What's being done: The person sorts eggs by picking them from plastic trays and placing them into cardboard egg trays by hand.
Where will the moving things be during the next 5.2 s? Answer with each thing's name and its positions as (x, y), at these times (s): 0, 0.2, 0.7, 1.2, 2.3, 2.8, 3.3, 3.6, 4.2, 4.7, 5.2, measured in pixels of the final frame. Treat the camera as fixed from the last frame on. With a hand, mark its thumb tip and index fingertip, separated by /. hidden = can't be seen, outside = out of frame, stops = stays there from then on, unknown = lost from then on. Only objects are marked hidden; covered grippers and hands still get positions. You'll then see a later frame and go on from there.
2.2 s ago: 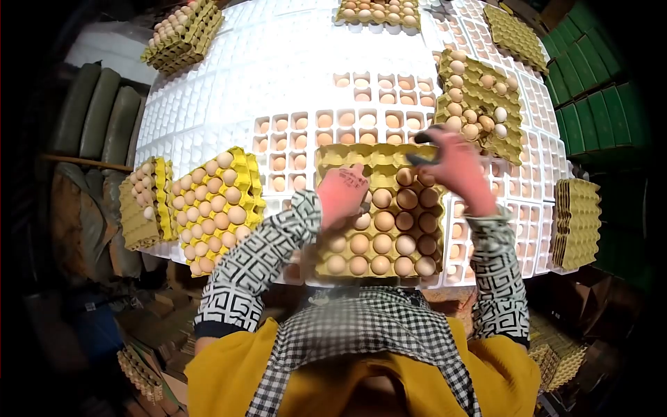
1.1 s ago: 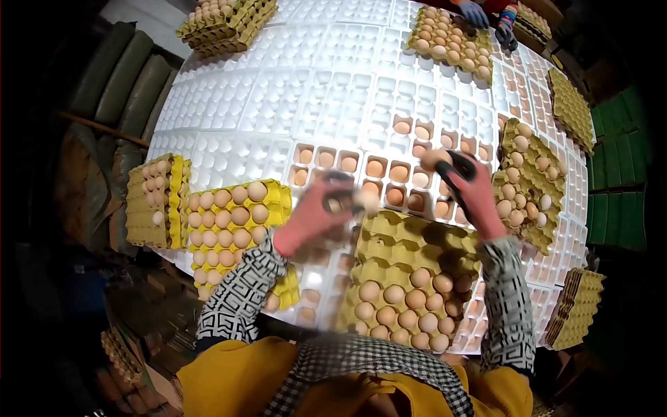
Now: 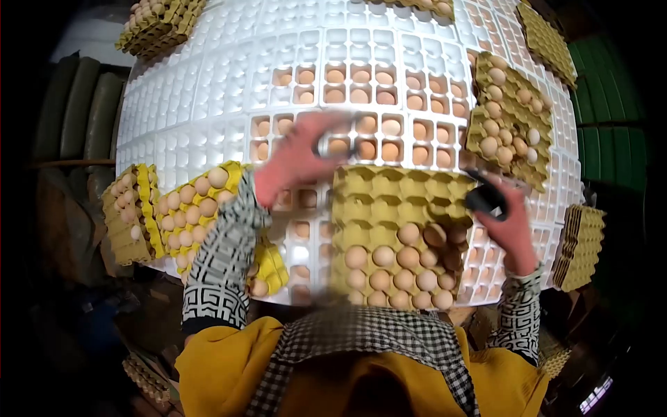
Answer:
handful of brown eggs: (370, 256) (399, 240) (409, 257) (380, 258) (190, 85) (229, 89) (229, 89) (229, 89) hidden hidden hidden
handful of brown eggs: (422, 235) (444, 238) (458, 238) (443, 254) (226, 72) hidden hidden hidden hidden hidden hidden
handful of brown eggs: hidden hidden hidden hidden hidden hidden (357, 257) (358, 261) (357, 284) (347, 292) (196, 136)
handful of brown eggs: hidden hidden hidden hidden hidden hidden (455, 259) (459, 290) (422, 273) (411, 276) (197, 139)
left hand: (353, 153)/(353, 119) (402, 252)/(419, 220) (404, 270)/(409, 248) (381, 262)/(381, 244) (199, 79)/(195, 72) (249, 131)/(251, 107) (357, 273)/(367, 246) (348, 277)/(359, 251) (363, 296)/(371, 272) (335, 303)/(335, 280) (194, 140)/(190, 130)
right hand: (468, 207)/(469, 169) (443, 249)/(440, 217) (452, 241)/(467, 219) (442, 265)/(441, 255) (225, 81)/(218, 67) (466, 125)/(465, 105) (460, 273)/(469, 249) (466, 301)/(460, 281) (427, 293)/(422, 279) (411, 296)/(411, 270) (195, 146)/(214, 137)

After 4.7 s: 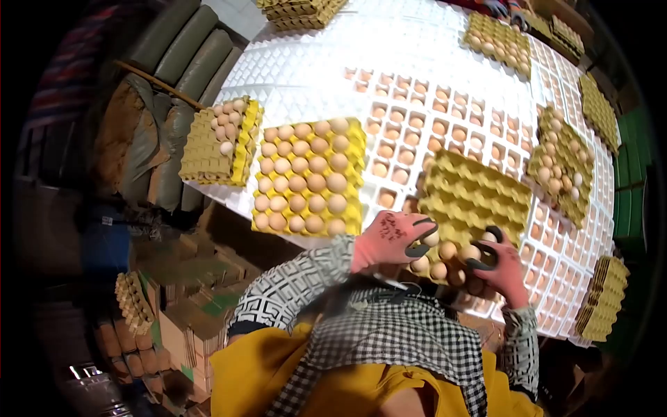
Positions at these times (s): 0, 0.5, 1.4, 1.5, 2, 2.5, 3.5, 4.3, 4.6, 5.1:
handful of brown eggs: (428, 238) (320, 98) (317, 88) (317, 88) (317, 88) hidden hidden hidden hidden hidden
handful of brown eggs: (477, 248) (328, 95) (342, 103) (342, 103) (342, 103) hidden hidden hidden hidden hidden
handful of brown eggs: hidden (298, 135) (321, 133) (316, 131) (304, 132) (284, 132) (287, 70) (280, 67) stops
handful of brown eggs: hidden (335, 131) (342, 124) (349, 114) (339, 132) (322, 135) (295, 65) (296, 72) stops
handful of brown eggs: hidden hidden hidden hidden hidden hidden hidden (266, 134) (247, 115) (259, 132)
handful of brown eggs: hidden hidden hidden hidden hidden hidden hidden (301, 146) (297, 133) (306, 108)
left hand: (417, 243)/(427, 217) (320, 98)/(316, 91) (317, 132)/(326, 115) (313, 128)/(321, 113) (293, 134)/(296, 122) (270, 137)/(272, 123) (291, 67)/(291, 61) (267, 138)/(274, 123) (237, 121)/(244, 109) (257, 135)/(260, 118)
right hand: (474, 265)/(479, 240) (327, 98)/(341, 100) (344, 130)/(347, 115) (354, 115)/(356, 104) (338, 132)/(341, 125) (319, 140)/(321, 139) (293, 59)/(297, 53) (294, 152)/(302, 134) (289, 127)/(291, 124) (303, 112)/(312, 106)

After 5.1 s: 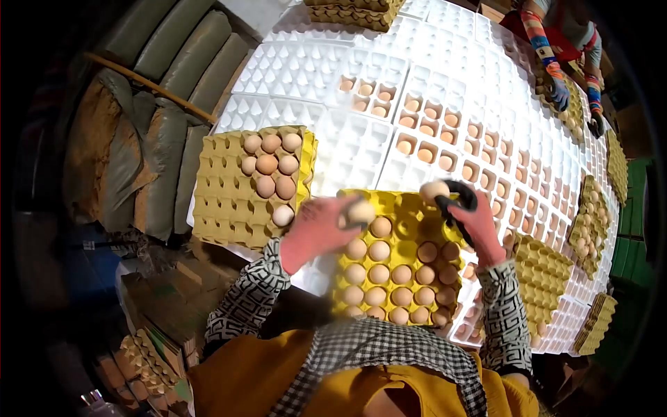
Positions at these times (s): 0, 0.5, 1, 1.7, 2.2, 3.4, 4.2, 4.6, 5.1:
yellow egg tray: (398, 261) (398, 261) (398, 261) (400, 253) (383, 246) (541, 302) (546, 299) stops
handful of brown eggs: (359, 214) (332, 112) (352, 121) hidden hidden hidden hidden hidden hidden
handful of brown eggs: (435, 192) (364, 89) (371, 125) hidden hidden hidden hidden hidden hidden
brown egg: hidden hidden hidden (520, 218) (597, 228) hidden hidden hidden hidden
handful of brown eggs: hidden hidden hidden hidden hidden (548, 301) (576, 297) (555, 299) (547, 321)
handful of brown eggs: hidden hidden hidden hidden hidden (577, 306) (598, 315) (592, 308) (564, 315)
left hand: (359, 220)/(356, 187) (346, 112)/(333, 97) (346, 122)/(349, 112) (361, 236)/(347, 207) (337, 250)/(330, 232) (533, 322)/(524, 297) (573, 296)/(580, 280) (550, 307)/(555, 282) (540, 324)/(547, 305)
right hand: (437, 202)/(438, 185) (359, 92)/(362, 85) (392, 99)/(386, 86) (522, 238)/(534, 220) (595, 233)/(593, 224) (578, 334)/(572, 322) (602, 318)/(602, 307) (598, 312)/(598, 296) (565, 323)/(569, 316)

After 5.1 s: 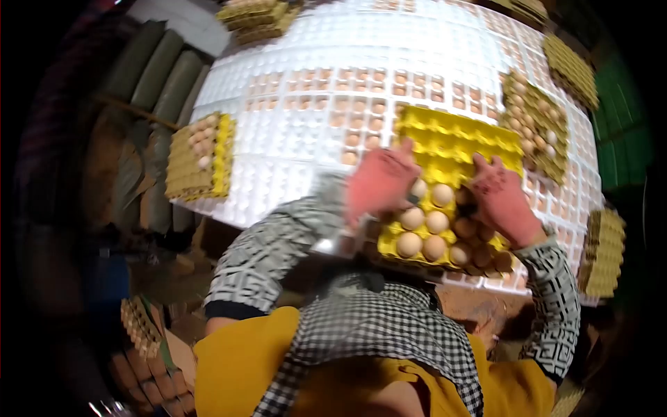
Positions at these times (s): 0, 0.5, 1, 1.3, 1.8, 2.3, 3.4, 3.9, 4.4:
handful of brown eggs: (412, 186) (279, 125) (278, 107) hidden hidden hidden hidden hidden hidden
handful of brown eggs: (474, 193) (324, 120) (309, 122) hidden hidden hidden hidden hidden hidden
handful of brown eggs: hidden hidden hidden hidden (446, 168) (450, 181) (292, 143) (276, 134) hidden
handful of brown eggs: hidden hidden hidden hidden (550, 230) (526, 226) (311, 164) (313, 167) hidden
handful of brown eggs: hidden hidden hidden hidden hidden hidden hidden (446, 236) (475, 251)
left hand: (407, 194)/(408, 169) (286, 135)/(279, 123) (285, 115)/(282, 103) (305, 117)/(304, 102) (441, 172)/(453, 153) (457, 203)/(471, 177) (299, 154)/(296, 142) (281, 144)/(279, 132) (389, 228)/(410, 200)
right hand: (480, 202)/(480, 190) (317, 125)/(330, 112) (300, 135)/(303, 117) (371, 141)/(382, 108) (552, 208)/(546, 206) (522, 239)/(528, 210) (311, 183)/(313, 159) (310, 176)/(308, 161) (463, 274)/(472, 241)

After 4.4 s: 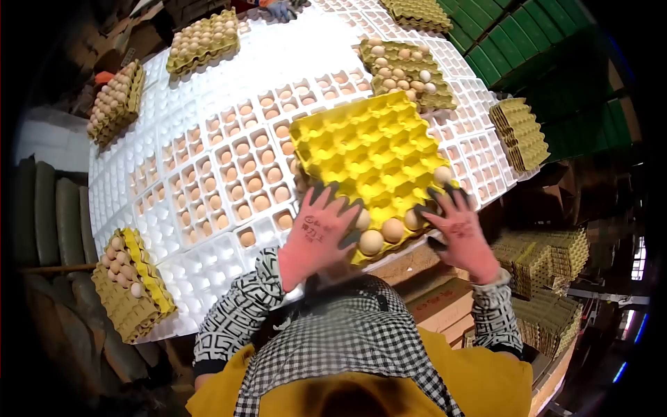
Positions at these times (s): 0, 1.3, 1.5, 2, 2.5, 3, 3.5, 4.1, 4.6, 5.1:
yellow egg tray: (373, 172) (373, 172) (373, 172) (373, 172) (373, 172) (373, 172) (373, 172) (437, 135) (474, 148) (474, 148)
handful of brown eggs: (357, 221) (223, 270) (253, 261) (217, 236) hidden hidden hidden hidden hidden hidden
handful of brown eggs: (429, 208) (464, 176) (279, 269) (280, 240) hidden hidden hidden hidden hidden hidden
brown egg: hidden (366, 242) (366, 242) (366, 242) (363, 243) (250, 279) (250, 294) hidden hidden hidden
brown egg: hidden (445, 198) (445, 198) (445, 198) (451, 192) (296, 288) (268, 285) hidden hidden hidden
handful of brown eggs: hidden hidden hidden hidden hidden hidden hidden (371, 241) (365, 248) (338, 214)
handful of brown eggs: hidden hidden hidden hidden hidden hidden hidden hidden (428, 193) (416, 173)
left hand: (350, 242)/(353, 206) (231, 275)/(219, 264) (257, 270)/(238, 254) (230, 244)/(219, 230) (375, 265)/(374, 232) (262, 284)/(243, 269) (313, 328)/(321, 315) (334, 271)/(330, 248) (364, 259)/(352, 233) (354, 227)/(346, 197)
right hand: (433, 233)/(425, 203) (446, 196)/(456, 170) (298, 285)/(276, 268) (284, 265)/(275, 248) (444, 198)/(459, 177) (311, 298)/(299, 272) (329, 309)/(326, 284) (481, 222)/(481, 192) (428, 212)/(426, 185) (421, 183)/(412, 164)

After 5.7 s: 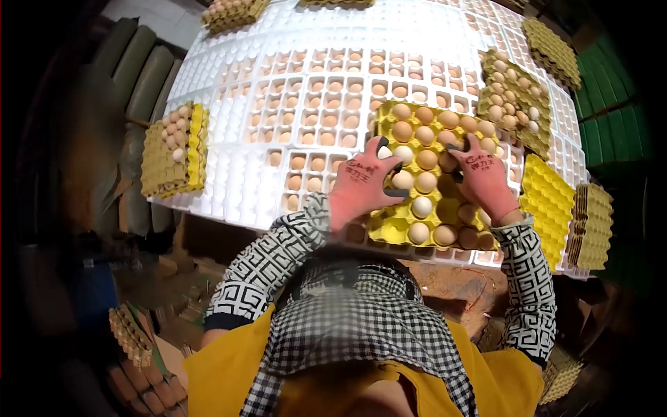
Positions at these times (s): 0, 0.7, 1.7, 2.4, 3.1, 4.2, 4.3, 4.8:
handful of brown eggs: (386, 156) (247, 179) hidden hidden hidden hidden hidden hidden
handful of brown eggs: (454, 156) (261, 177) hidden hidden hidden hidden hidden hidden
handful of brown eggs: hidden hidden hidden (365, 96) (405, 143) (232, 209) (233, 207) hidden
handful of brown eggs: hidden hidden (420, 146) (427, 113) (438, 138) (244, 214) (252, 212) hidden
left hand: (396, 196)/(395, 164) (249, 189)/(240, 173) (271, 146)/(268, 129) (364, 76)/(373, 78) (413, 159)/(407, 148) (232, 211)/(228, 197) (236, 210)/(233, 196) (425, 116)/(430, 94)
right hand: (467, 169)/(454, 150) (255, 185)/(253, 167) (404, 141)/(418, 128) (431, 122)/(430, 104) (440, 164)/(437, 148) (253, 227)/(240, 216) (261, 227)/(249, 213) (459, 138)/(470, 144)

